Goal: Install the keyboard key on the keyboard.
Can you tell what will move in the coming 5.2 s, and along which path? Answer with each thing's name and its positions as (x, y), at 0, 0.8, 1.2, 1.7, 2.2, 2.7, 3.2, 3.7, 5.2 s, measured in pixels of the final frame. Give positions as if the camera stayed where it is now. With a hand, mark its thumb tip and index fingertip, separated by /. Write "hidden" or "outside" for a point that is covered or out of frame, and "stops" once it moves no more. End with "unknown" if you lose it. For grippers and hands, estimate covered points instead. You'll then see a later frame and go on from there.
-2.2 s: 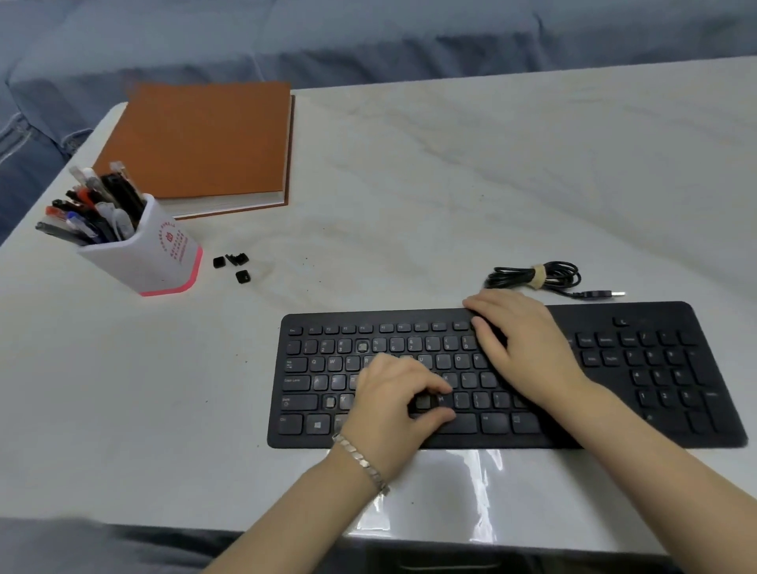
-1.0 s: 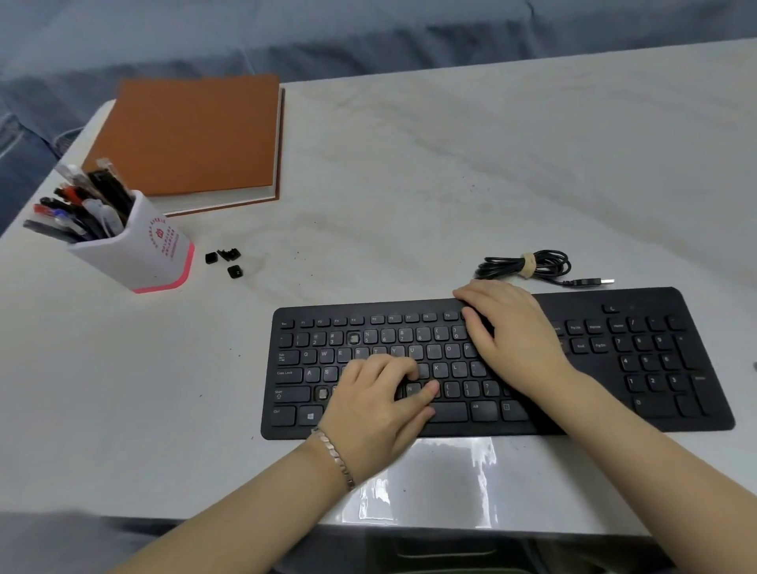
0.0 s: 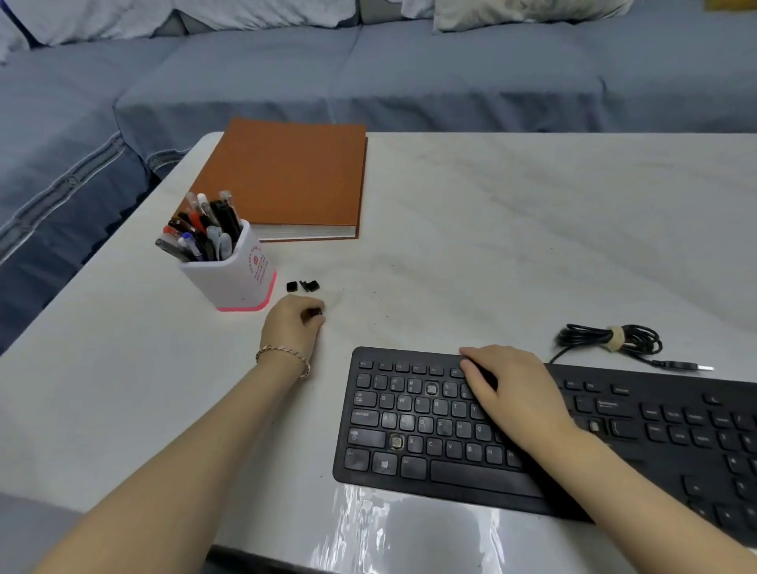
black keycap: (313, 312) (365, 415) (362, 437) (393, 442) (395, 442) stops
left hand: (319, 315)/(322, 302) (374, 431)/(374, 398) (372, 450)/(364, 429) (397, 452)/(402, 429) (401, 449)/(406, 434) (398, 447)/(405, 424) (396, 443)/(398, 416) (394, 441)/(401, 418) (319, 305)/(305, 270)

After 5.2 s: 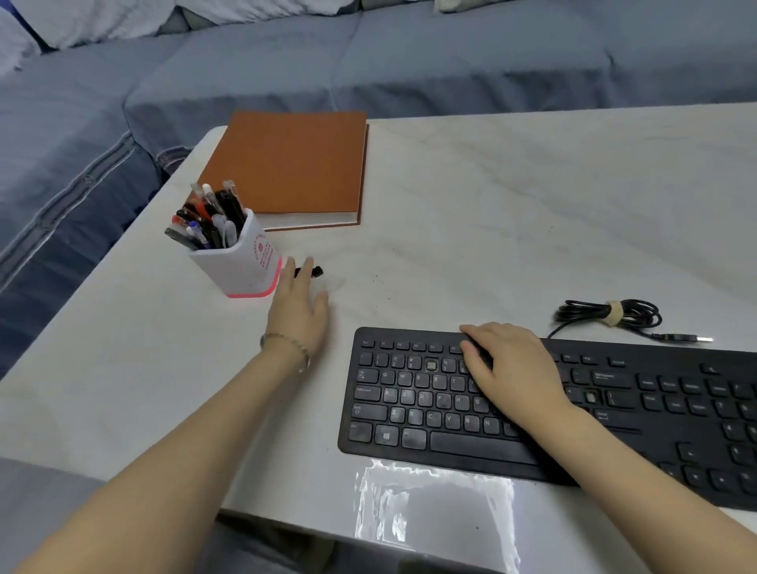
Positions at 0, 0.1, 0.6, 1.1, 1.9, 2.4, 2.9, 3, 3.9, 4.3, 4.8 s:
black keycap: (317, 271) (317, 271) (332, 313) (373, 319) (516, 376) (484, 354) (433, 359) stops
black keycap: hidden hidden hidden (370, 331) (373, 360) (376, 378) (356, 378) (360, 379) (366, 379) (369, 379) (452, 386)
black keycap: (297, 272) (301, 276) (326, 303) (362, 340) (464, 394) (361, 384) (341, 384) (342, 391) (348, 388) (348, 391) (429, 391)
left hand: (321, 288)/(307, 254) (320, 279)/(307, 248) (328, 314)/(333, 309) (371, 318)/(383, 317) (463, 375)/(476, 372) (379, 384)/(382, 364) (369, 386)/(364, 368) (372, 389)/(367, 370) (373, 391)/(369, 371) (375, 395)/(373, 372) (455, 403)/(459, 379)
right hand: (464, 342)/(460, 326) (463, 343)/(460, 328) (465, 347)/(463, 336) (466, 347)/(461, 323) (498, 384)/(511, 377) (466, 363)/(471, 346) (427, 359)/(417, 338) (424, 361)/(417, 341) (447, 391)/(437, 363) (432, 394)/(432, 369) (453, 383)/(451, 378)

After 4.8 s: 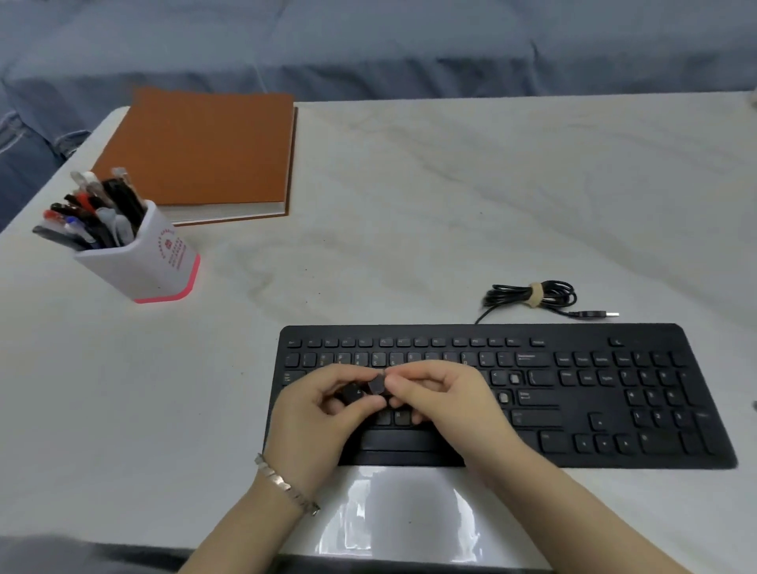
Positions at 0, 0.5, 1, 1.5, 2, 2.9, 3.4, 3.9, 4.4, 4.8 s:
black keycap: (377, 385) (527, 373) (541, 384) (526, 392) (512, 399) stops
black keycap: (350, 393) (372, 395) (374, 395) (382, 400) (392, 405) (405, 396) (474, 394) (553, 402) (522, 377) (521, 378)
left hand: (386, 399)/(385, 376) (396, 396)/(409, 391) (383, 399)/(403, 373) (393, 410)/(405, 387) (404, 420)/(402, 397) (417, 406)/(415, 385) (480, 411)/(479, 385) (471, 403)/(490, 390) (439, 390)/(417, 346) (436, 392)/(413, 351)
right hand: (382, 379)/(379, 375) (524, 373)/(520, 360) (537, 393)/(528, 370) (519, 404)/(515, 387) (503, 409)/(506, 396) (510, 413)/(511, 396) (476, 398)/(482, 381) (535, 412)/(548, 395) (516, 383)/(515, 369) (514, 383)/(511, 368)

